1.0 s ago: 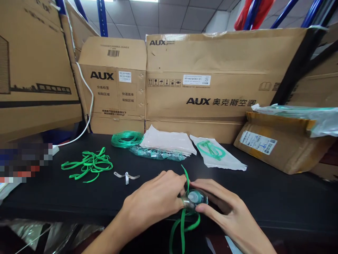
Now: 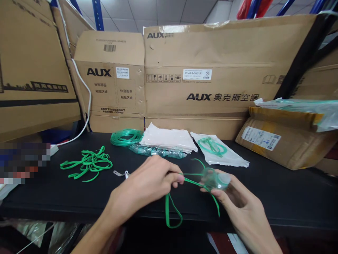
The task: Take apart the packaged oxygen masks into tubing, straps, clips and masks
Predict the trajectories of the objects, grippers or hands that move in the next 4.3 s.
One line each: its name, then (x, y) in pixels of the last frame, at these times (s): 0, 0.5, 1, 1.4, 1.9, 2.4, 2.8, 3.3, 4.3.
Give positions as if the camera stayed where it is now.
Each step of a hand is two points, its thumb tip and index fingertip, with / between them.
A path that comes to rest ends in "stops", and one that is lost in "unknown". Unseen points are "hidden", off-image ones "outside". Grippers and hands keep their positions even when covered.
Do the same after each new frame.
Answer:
clear green oxygen mask: (215, 181) (208, 184) (212, 178) (214, 174) (187, 172) (197, 171) (191, 176) (184, 188) (181, 188)
green elastic strap: (169, 201) (177, 214) (147, 168) (96, 164) (86, 178) stops
left hand: (180, 174)/(180, 188) (200, 194)/(198, 182) (141, 129)/(144, 132) (103, 144)/(103, 143) (195, 176)/(189, 158) (199, 186)/(200, 169) (192, 168)/(193, 177) (174, 190)/(182, 190) (175, 190)/(174, 191)
right hand: (209, 183)/(208, 173) (203, 188)/(201, 176) unknown

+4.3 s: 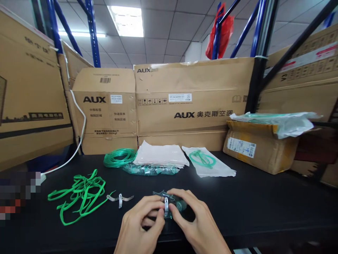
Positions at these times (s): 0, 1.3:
clear green oxygen mask: (173, 205) (167, 207)
right hand: (172, 204)/(166, 195) (175, 204)/(162, 201)

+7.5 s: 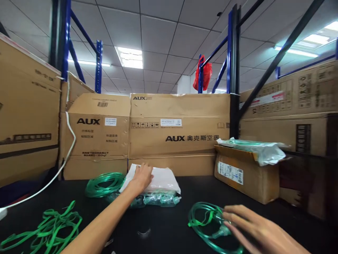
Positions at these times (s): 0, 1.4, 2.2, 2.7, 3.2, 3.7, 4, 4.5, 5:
coiled green tubing: hidden hidden (108, 153) (116, 181) (106, 183) stops
clear green oxygen mask: hidden hidden hidden (179, 185) (193, 238) (194, 243) (226, 219) (216, 218) (189, 218)
green elastic strap: hidden hidden hidden (173, 221) outside outside outside (60, 211) (57, 219)

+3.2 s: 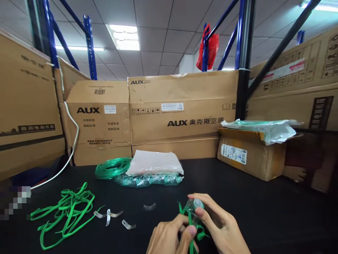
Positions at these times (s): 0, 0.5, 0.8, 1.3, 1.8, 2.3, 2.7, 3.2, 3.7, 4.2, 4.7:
clear green oxygen mask: (194, 210) (195, 214) (227, 194) (217, 194) (191, 194) (174, 206) (174, 200) (177, 202) (178, 209) (181, 207) (186, 198)
green elastic strap: (192, 233) (197, 238) (216, 225) (71, 190) (71, 196) (67, 201) hidden hidden hidden hidden hidden
curved metal nose clip: hidden hidden hidden hidden hidden hidden hidden (170, 199) (174, 202) (177, 192) (184, 197)
left hand: (190, 225)/(194, 235) (196, 233)/(202, 252) (213, 243)/outside (75, 180)/(73, 189) (85, 207)/(89, 195) (172, 195)/(170, 195) (175, 200)/(172, 201) (169, 199)/(174, 201) (175, 201)/(177, 203) (178, 198)/(180, 200) (144, 218)/(143, 218)
right hand: (194, 205)/(187, 198) (198, 205)/(190, 197) (230, 187)/(223, 184) (219, 186)/(216, 184) (194, 187)/(189, 187) (177, 210)/(175, 186) (175, 213)/(174, 182) (175, 207)/(170, 190) (176, 205)/(172, 189) (178, 202)/(174, 191) (181, 196)/(179, 186)

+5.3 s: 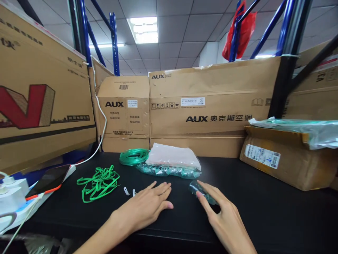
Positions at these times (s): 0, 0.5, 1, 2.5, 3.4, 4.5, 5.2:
clear green oxygen mask: (202, 192) (193, 196) (192, 197) (191, 198) (183, 200) (185, 205) (185, 209)
curved metal nose clip: (150, 205) (150, 205) (135, 193) hidden hidden hidden hidden
curved metal nose clip: (195, 188) hidden hidden hidden hidden (173, 205) (174, 208)
left hand: (172, 206)/(176, 191) (126, 187)/(131, 177) (134, 198)/(137, 188) (119, 193)/(120, 193) (171, 194)/(175, 199) (172, 208)/(181, 199) (176, 214)/(183, 198)
right hand: (198, 190)/(195, 182) (190, 201)/(185, 183) (188, 205)/(182, 186) (190, 206)/(183, 186) (180, 204)/(179, 192) (176, 210)/(175, 200) (179, 204)/(177, 204)

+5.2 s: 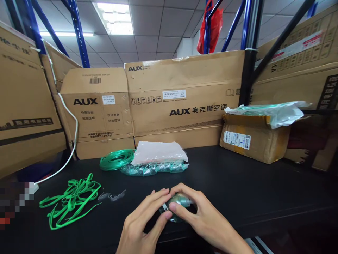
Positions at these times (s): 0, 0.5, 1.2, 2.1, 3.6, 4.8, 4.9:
clear green oxygen mask: (177, 206) (178, 206) (161, 195) (162, 200) (158, 203) (156, 209) (156, 209)
curved metal nose clip: (165, 207) (165, 207) (161, 193) (161, 199) (158, 208) (156, 213) (157, 213)
left hand: (168, 214)/(173, 195) (167, 212)/(172, 194) (154, 197)/(152, 191) (157, 205)/(160, 203) (157, 210)/(157, 214) (153, 211)/(156, 203) (153, 211)/(157, 201)
right hand: (169, 202)/(167, 202) (170, 200)/(168, 200) (159, 203)/(154, 181) (162, 201)/(154, 196) (160, 206)/(160, 201) (160, 216)/(165, 209) (160, 217)/(165, 210)

